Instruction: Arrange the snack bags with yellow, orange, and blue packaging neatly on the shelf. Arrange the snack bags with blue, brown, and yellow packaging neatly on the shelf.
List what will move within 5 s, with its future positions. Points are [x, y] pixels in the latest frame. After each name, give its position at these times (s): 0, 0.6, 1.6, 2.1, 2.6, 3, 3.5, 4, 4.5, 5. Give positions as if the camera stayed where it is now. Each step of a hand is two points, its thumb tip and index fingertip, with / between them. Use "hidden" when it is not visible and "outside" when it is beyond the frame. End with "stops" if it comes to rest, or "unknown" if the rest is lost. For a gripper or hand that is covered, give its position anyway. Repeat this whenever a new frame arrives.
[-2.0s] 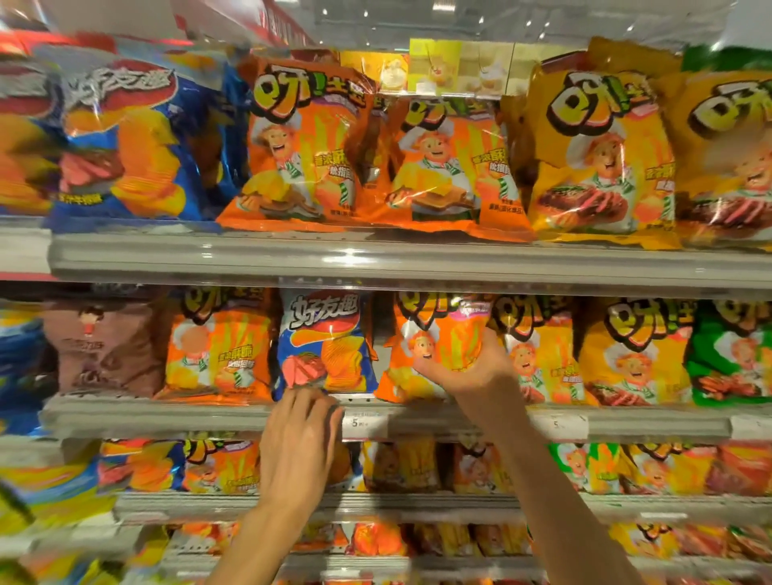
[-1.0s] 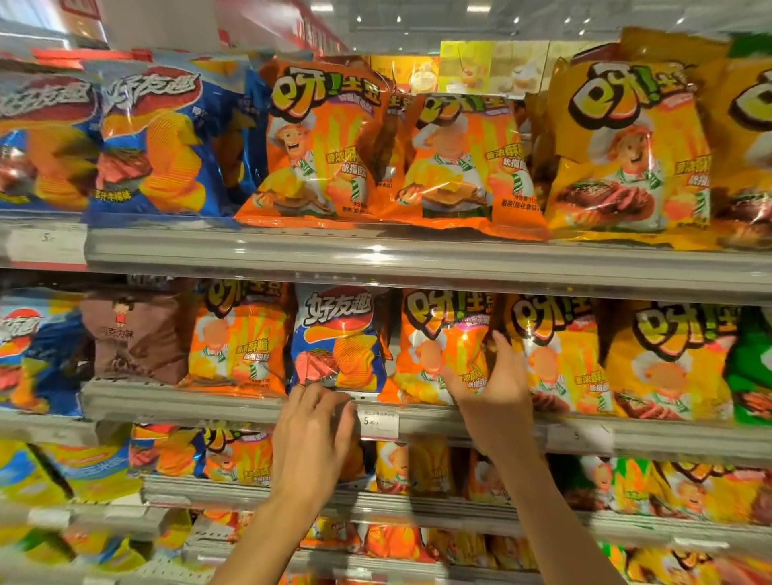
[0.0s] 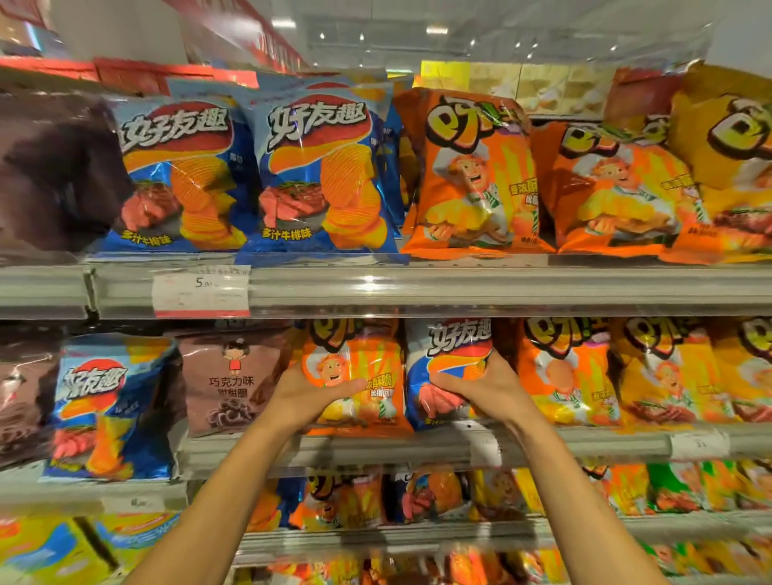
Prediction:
orange potato snack bag: [350, 376] [351, 378] [456, 368] [464, 367] [472, 366] stops
blue potato chip bag: [449, 370] [455, 370] [613, 405] [448, 403] [355, 371] [347, 372] [344, 369] [322, 369] stops
brown chocolate ring snack bag: [232, 381] [232, 381] [232, 381] [232, 381] [232, 381] [232, 381] [232, 381] [233, 379] [248, 378] [241, 377]
blue potato chip bag: [111, 408] [111, 408] [111, 408] [111, 408] [111, 408] [111, 408] [111, 408] [111, 408] [137, 404] [92, 386]
left hand: [364, 386]/[352, 368] [355, 385]/[333, 364] [483, 387]/[451, 371] [339, 432]/[334, 432] [237, 471]/[235, 445] [240, 462]/[237, 451] [246, 459]/[238, 452] [113, 440]/[109, 420] [115, 442]/[112, 419] [66, 413]/[69, 392]
right hand: [430, 382]/[453, 356] [437, 373]/[477, 352] [598, 439]/[608, 401] [410, 440]/[448, 399] [321, 377]/[371, 350] [313, 383]/[359, 356] [321, 399]/[370, 363] [211, 397]/[269, 354] [211, 391]/[270, 360] [207, 389]/[260, 368]

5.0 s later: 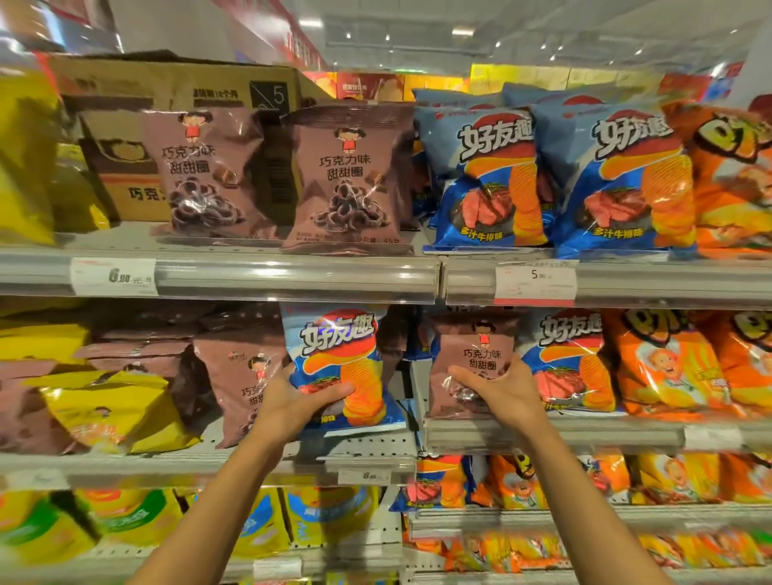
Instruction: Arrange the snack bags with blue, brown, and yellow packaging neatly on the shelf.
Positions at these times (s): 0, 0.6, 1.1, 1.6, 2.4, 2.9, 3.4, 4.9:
brown chocolate ring snack bag: [473, 363] [605, 388] [612, 410] [533, 419] [355, 400] [360, 398] [367, 397] [367, 397]
blue potato chip bag: [341, 368] [464, 358] [470, 361] [473, 349] [473, 365] stops
brown chocolate ring snack bag: hidden hidden hidden hidden [6, 406] [6, 406] [6, 406] [127, 403]
yellow noodle snack bag: [111, 413] [111, 413] [111, 413] [111, 413] [111, 413] [111, 413] [111, 413] [209, 413]
left hand: [351, 389]/[342, 372] [474, 365]/[460, 366] [482, 390]/[465, 364] [462, 399]/[440, 377] [263, 466]/[255, 469] [271, 460]/[263, 459] [71, 484]/[64, 479] [114, 428]/[111, 392]
right hand: [450, 372]/[477, 356] [579, 397]/[603, 383] [592, 419]/[613, 398] [506, 433]/[537, 399] [324, 409]/[371, 387] [336, 420]/[361, 409] [176, 435]/[198, 431] [172, 430]/[207, 408]

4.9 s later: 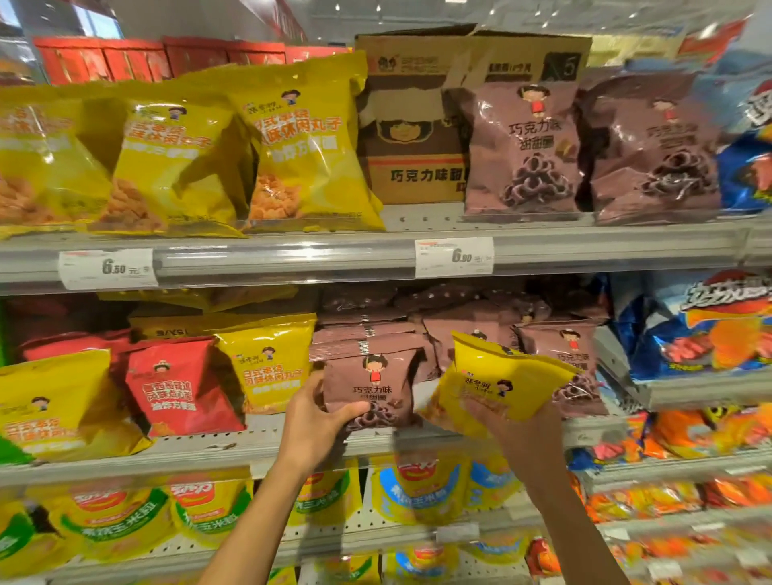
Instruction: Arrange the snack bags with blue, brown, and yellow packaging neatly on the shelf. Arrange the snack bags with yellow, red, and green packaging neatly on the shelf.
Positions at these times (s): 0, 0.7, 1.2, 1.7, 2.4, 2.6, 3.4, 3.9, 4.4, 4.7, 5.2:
yellow noodle snack bag: [497, 386] [465, 435] [285, 412] [276, 386] [278, 396] stops
yellow noodle snack bag: [60, 406] [60, 406] [60, 406] [60, 406] [60, 406] [60, 406] [78, 398] [35, 399] [78, 386] [170, 376] [175, 377]
red noodle snack bag: [181, 386] [181, 386] [181, 386] [181, 386] [181, 386] [181, 386] [177, 384] [163, 385] [175, 453] [209, 492] [206, 487]
left hand: [368, 410]/[347, 377] [377, 421]/[355, 397] [198, 469]/[201, 457] [194, 489]/[196, 459] [184, 481]/[188, 457] [106, 472]/[97, 458] [82, 437]/[82, 418] [43, 441]/[38, 414] [101, 425]/[99, 403] [181, 413]/[181, 393] [194, 406]/[194, 394]
right hand: [465, 404]/[483, 382] [442, 462]/[456, 424] [242, 437]/[279, 398] [247, 409]/[269, 387] [270, 437]/[296, 420] [186, 442]/[199, 429] [135, 401]/[186, 370] [132, 401]/[178, 375] [135, 473]/[180, 442] [169, 518]/[224, 472] [165, 507]/[214, 477]

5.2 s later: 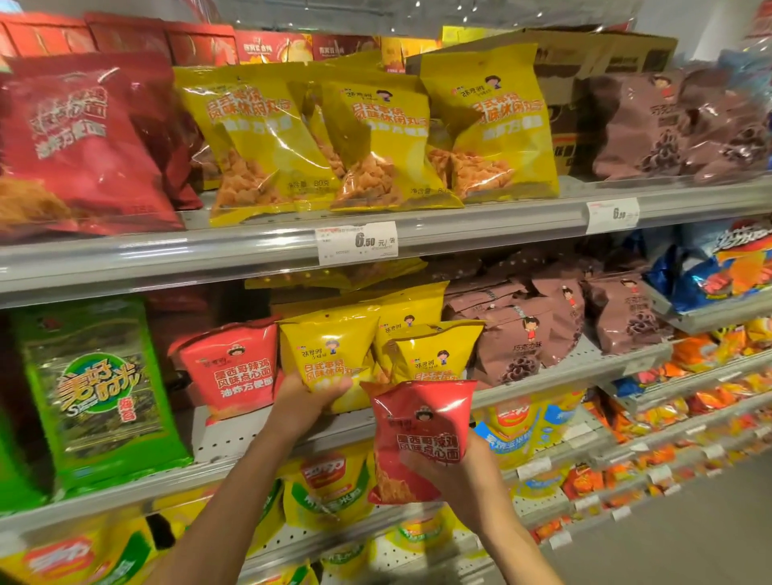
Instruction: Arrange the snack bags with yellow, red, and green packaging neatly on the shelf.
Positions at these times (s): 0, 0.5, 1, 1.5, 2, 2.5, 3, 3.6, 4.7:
red noodle snack bag: [421, 439] [348, 426] [260, 382] [254, 391] stops
green seaweed pack: [101, 394] [101, 394] [101, 394] [101, 394] [101, 394] [101, 394] [97, 390] [44, 430] outside
left hand: [349, 382]/[340, 373] [294, 430]/[282, 413] [192, 482]/[189, 472] [199, 486]/[192, 469] [197, 487]/[189, 465] [7, 529]/[12, 507] outside outside outside
right hand: [400, 460]/[411, 434] [322, 449]/[342, 444] [233, 406]/[251, 385] [229, 410]/[244, 395] [265, 422]/[303, 389] [113, 450]/[157, 404] [89, 419]/[116, 399] [28, 470]/[66, 443] outside

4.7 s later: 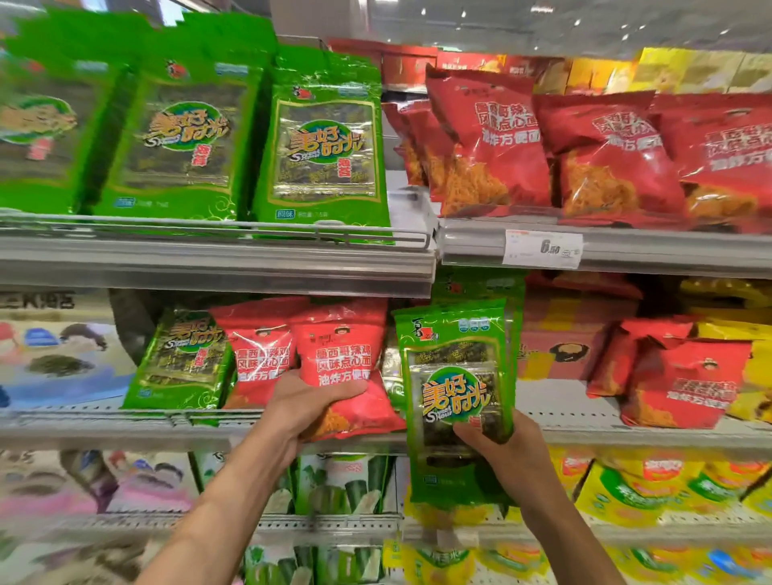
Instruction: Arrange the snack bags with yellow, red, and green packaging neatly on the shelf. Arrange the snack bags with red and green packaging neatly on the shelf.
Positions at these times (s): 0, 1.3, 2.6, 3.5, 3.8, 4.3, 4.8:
green seaweed pack: [457, 402] [366, 344] [364, 355] stops
green seaweed pack: [480, 289] [480, 289] [480, 289] [480, 289] [482, 344] [439, 359] [394, 382]
red noodle snack bag: [345, 368] [276, 458] [558, 363] [567, 366] stops
red noodle snack bag: [259, 352] [259, 352] [259, 352] [259, 352] [259, 352] [259, 352] [279, 353]
left hand: [367, 391]/[348, 375] [292, 503]/[282, 466] [600, 399]/[574, 380] [464, 426]/[452, 418] [407, 418]/[399, 410] [269, 382]/[245, 375] [297, 380]/[272, 355]
right hand: [455, 425]/[463, 417] [366, 370]/[411, 359] [620, 416]/[607, 446] [518, 372]/[529, 357] [477, 365]/[482, 348] [432, 365]/[435, 359] [399, 387]/[404, 386]

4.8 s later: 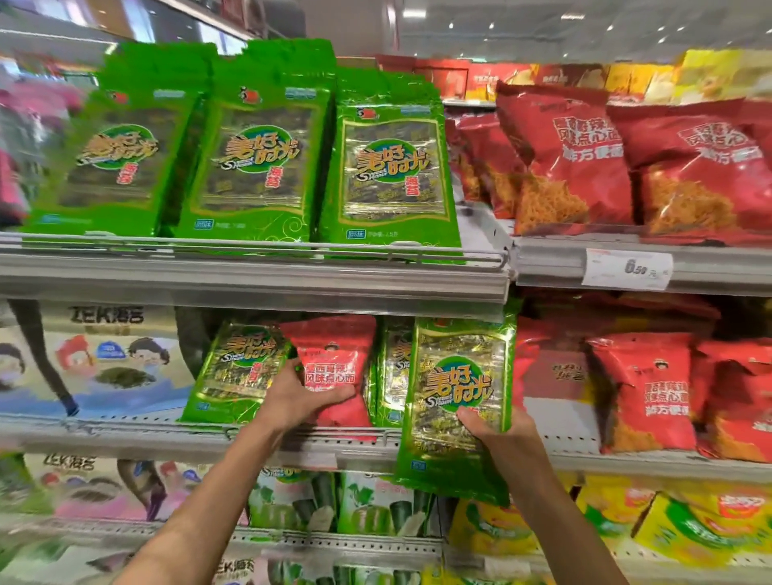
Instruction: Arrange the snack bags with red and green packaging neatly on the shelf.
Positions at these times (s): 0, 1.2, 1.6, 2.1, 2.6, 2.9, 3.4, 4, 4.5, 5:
green seaweed pack: [456, 404] [333, 360] [322, 365] [329, 366] [329, 366] [329, 366] [329, 366] hidden hidden hidden
red noodle snack bag: [330, 368] [201, 468] [217, 495] [362, 429] [531, 373] [556, 385] [560, 386] [578, 391] hidden hidden
left hand: [354, 398]/[325, 371] [223, 503]/[203, 474] [239, 533]/[214, 497] [387, 467]/[351, 423] [560, 408]/[509, 373] [590, 412]/[521, 378] [595, 415]/[519, 390] [710, 519]/[652, 478] outside outside
right hand: [458, 408]/[462, 406] [331, 353]/[363, 348] [327, 371]/[355, 394] [443, 396]/[452, 418] [608, 449]/[606, 482] [610, 445]/[591, 472] [619, 448]/[597, 465] outside outside outside

